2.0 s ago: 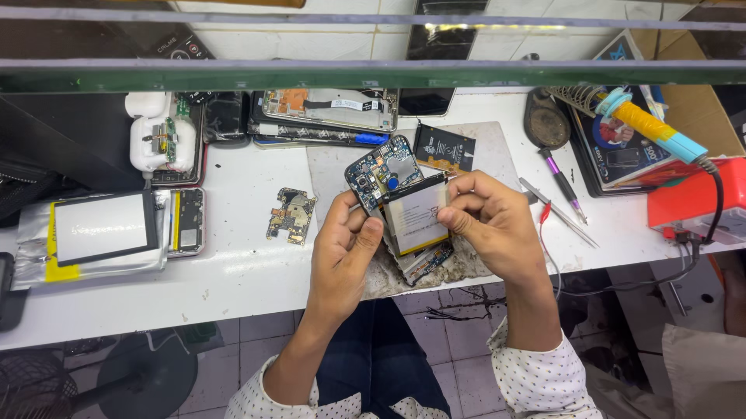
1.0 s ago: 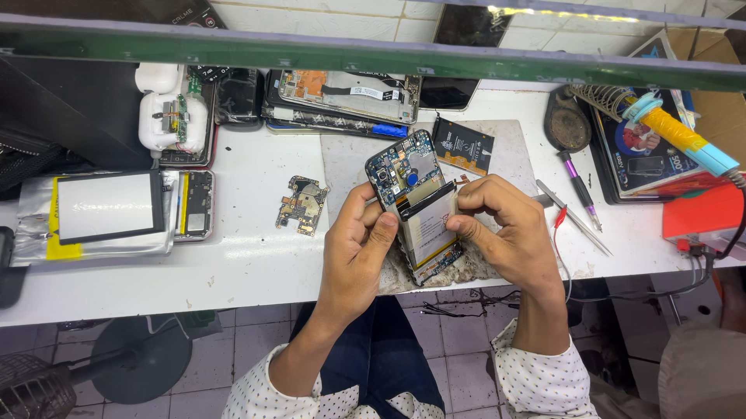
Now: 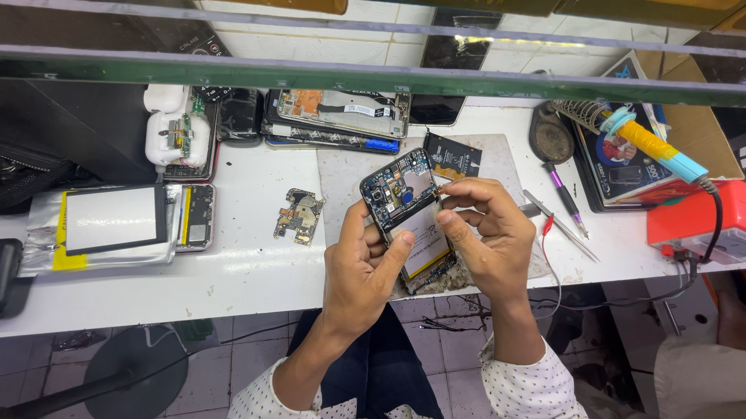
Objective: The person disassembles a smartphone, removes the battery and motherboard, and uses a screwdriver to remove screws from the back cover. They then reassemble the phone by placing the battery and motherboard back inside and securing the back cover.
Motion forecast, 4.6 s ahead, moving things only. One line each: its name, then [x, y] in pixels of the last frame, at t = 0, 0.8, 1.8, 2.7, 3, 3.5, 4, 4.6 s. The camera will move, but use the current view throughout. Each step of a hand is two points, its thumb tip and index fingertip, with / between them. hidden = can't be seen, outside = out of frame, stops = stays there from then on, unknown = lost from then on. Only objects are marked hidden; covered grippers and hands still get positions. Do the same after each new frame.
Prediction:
opened smartphone with exposed circuit board: [410, 219] [411, 217] [413, 220] [388, 224] [412, 236] [417, 239] stops
left hand: [408, 235]/[394, 198] [406, 240]/[392, 202] [408, 246]/[393, 205] [386, 233]/[360, 201] [369, 264]/[360, 218] [323, 231]/[310, 212] [328, 172]/[324, 156] [360, 146]/[365, 89]
right hand: [443, 218]/[452, 190] [432, 208]/[449, 182] [425, 205]/[427, 175] [417, 285]/[437, 213] [443, 288]/[444, 217] [447, 280]/[445, 221] [450, 277]/[449, 220] [453, 277]/[446, 225]

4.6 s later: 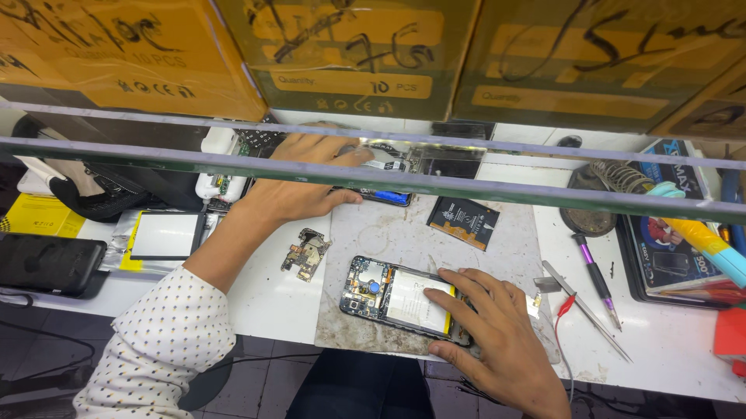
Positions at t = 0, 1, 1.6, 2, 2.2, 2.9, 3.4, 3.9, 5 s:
clear phone case: hidden hidden hidden hidden hidden hidden hidden [366, 200] [407, 262]
stack of dismantled phone frames: [361, 163] [369, 152] [373, 154] [373, 156] [371, 156] [368, 154] stops
left hand: [360, 207]/[368, 157] [342, 174]/[347, 146] [345, 171]/[353, 149] [351, 173]/[351, 146] [351, 170]/[352, 147] [346, 170]/[351, 147] [351, 179]/[354, 153] [349, 172]/[349, 145] [348, 174]/[355, 149]
right hand: [430, 351]/[433, 294] [383, 205]/[378, 187] [389, 197]/[386, 186] [390, 198]/[385, 186] [377, 206]/[381, 188] [399, 192]/[400, 180] [399, 191]/[396, 186] [390, 211]/[389, 205] [450, 294]/[458, 285]

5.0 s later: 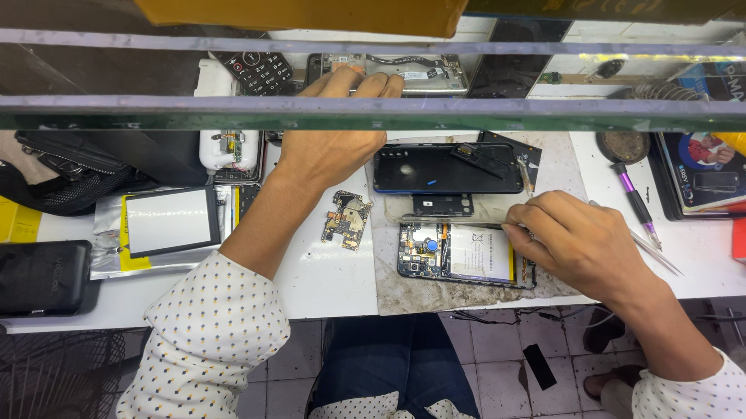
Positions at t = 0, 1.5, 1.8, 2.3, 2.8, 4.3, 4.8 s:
dark blue phone back cover: [448, 169] [489, 169] stops
clear phone case: [460, 203] [519, 206] stops
black plastic motherboard cover: [443, 205] [478, 205] stops
small black speaker module: [480, 159] [527, 159] [512, 144] [517, 183] [532, 170] [548, 170] [553, 211]
stack of dismantled phone frames: [390, 80] [389, 89] [386, 98] stops
left hand: [381, 108]/[392, 74] [400, 132]/[389, 95] [419, 122]/[415, 84] [471, 210]/[471, 173] [503, 204]/[521, 160] [516, 195]/[529, 157] [518, 198]/[535, 186]
right hand: [509, 229]/[520, 219] [527, 181]/[534, 147] [528, 163]/[532, 150] [530, 189]/[535, 175] [544, 183]/[556, 170] [545, 184]/[560, 173] [552, 247]/[566, 213]

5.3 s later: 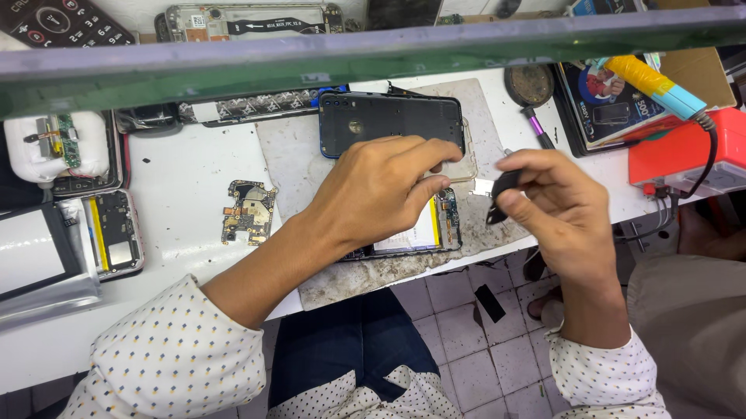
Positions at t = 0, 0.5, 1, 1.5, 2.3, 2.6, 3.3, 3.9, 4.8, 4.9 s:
small black speaker module: [502, 196] [491, 204] [478, 192] [448, 216] [450, 218] [449, 218] [447, 213] stops
left hand: [452, 182]/[457, 152] [411, 252]/[384, 210] [412, 266]/[384, 205] [408, 270]/[396, 200] [426, 277]/[428, 187] [428, 278]/[427, 184] [427, 273]/[448, 203] [427, 271]/[446, 202] [422, 262]/[445, 174] [426, 261]/[437, 174]
right hand: [499, 196]/[505, 167] [507, 219]/[513, 196] [491, 196]/[497, 184] [454, 235]/[454, 223] [454, 238]/[455, 230] [455, 239]/[455, 231] [450, 245]/[449, 231] [459, 261]/[456, 236] [458, 259]/[452, 246] [460, 258]/[455, 245]

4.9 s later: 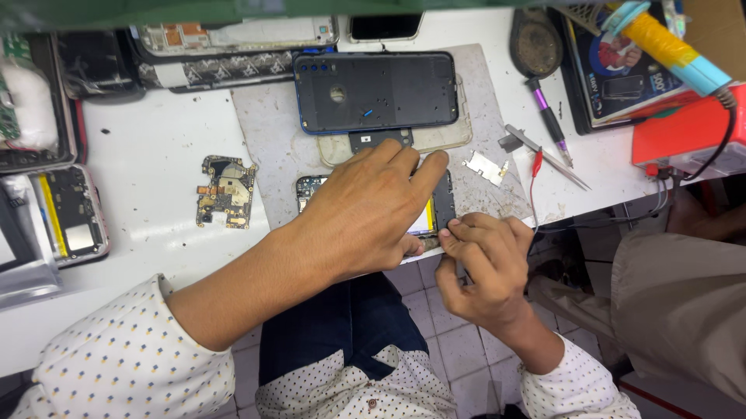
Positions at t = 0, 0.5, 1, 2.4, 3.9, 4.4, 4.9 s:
opened smartphone with exposed circuit board: [375, 207] [378, 210] [422, 196] [418, 196] [372, 233] stops
white battery with yellow strip: [422, 218] [422, 218] [453, 203] [459, 211] [398, 228] stops
small black speaker module: [444, 203] [457, 201] [493, 191] [482, 187] [438, 216] stops
purple and black screwdriver: [550, 120] [550, 120] [550, 120] [550, 120] [567, 121] [528, 109] [539, 135]
left hand: [417, 255]/[432, 163] [428, 253]/[447, 153] [496, 252]/[517, 138] [513, 209]/[513, 145] [430, 138]/[429, 126] [389, 125]/[395, 109] [442, 166]/[442, 135]
right hand: [453, 252]/[448, 239] [442, 236]/[469, 202] [486, 228]/[491, 188] [510, 220]/[514, 192] [580, 131]/[600, 122] [515, 106]/[611, 46] [537, 120]/[620, 88]

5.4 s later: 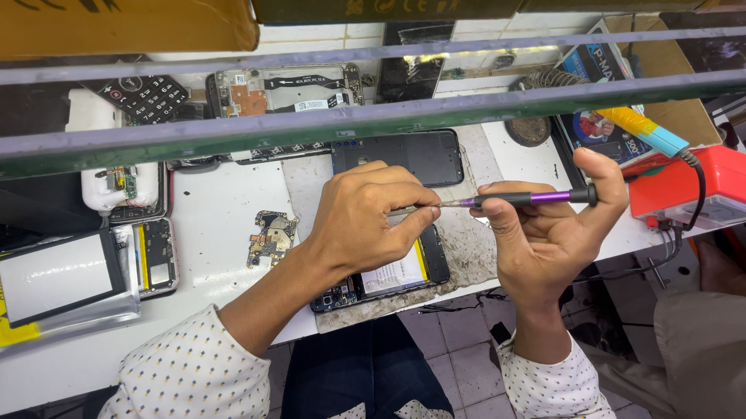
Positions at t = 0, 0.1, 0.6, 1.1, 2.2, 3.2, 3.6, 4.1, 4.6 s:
purple and black screwdriver: [519, 200] [514, 206] [481, 222] [454, 234] [424, 241] [438, 238] [498, 228] [488, 229] [488, 220]
left hand: [432, 212]/[433, 207] [431, 214]/[431, 209] [405, 259]/[466, 187] [396, 258]/[450, 213] [408, 174]/[403, 163] [425, 217]/[417, 196] [429, 233]/[427, 213] [429, 237]/[424, 218] [438, 232]/[426, 215]
right hand: [490, 196]/[574, 166] [484, 204]/[574, 169] [463, 234]/[509, 171] [435, 252]/[460, 198] [430, 252]/[451, 221] [426, 261]/[449, 213] [483, 225]/[549, 214] [472, 231]/[535, 215] [478, 215]/[538, 204]

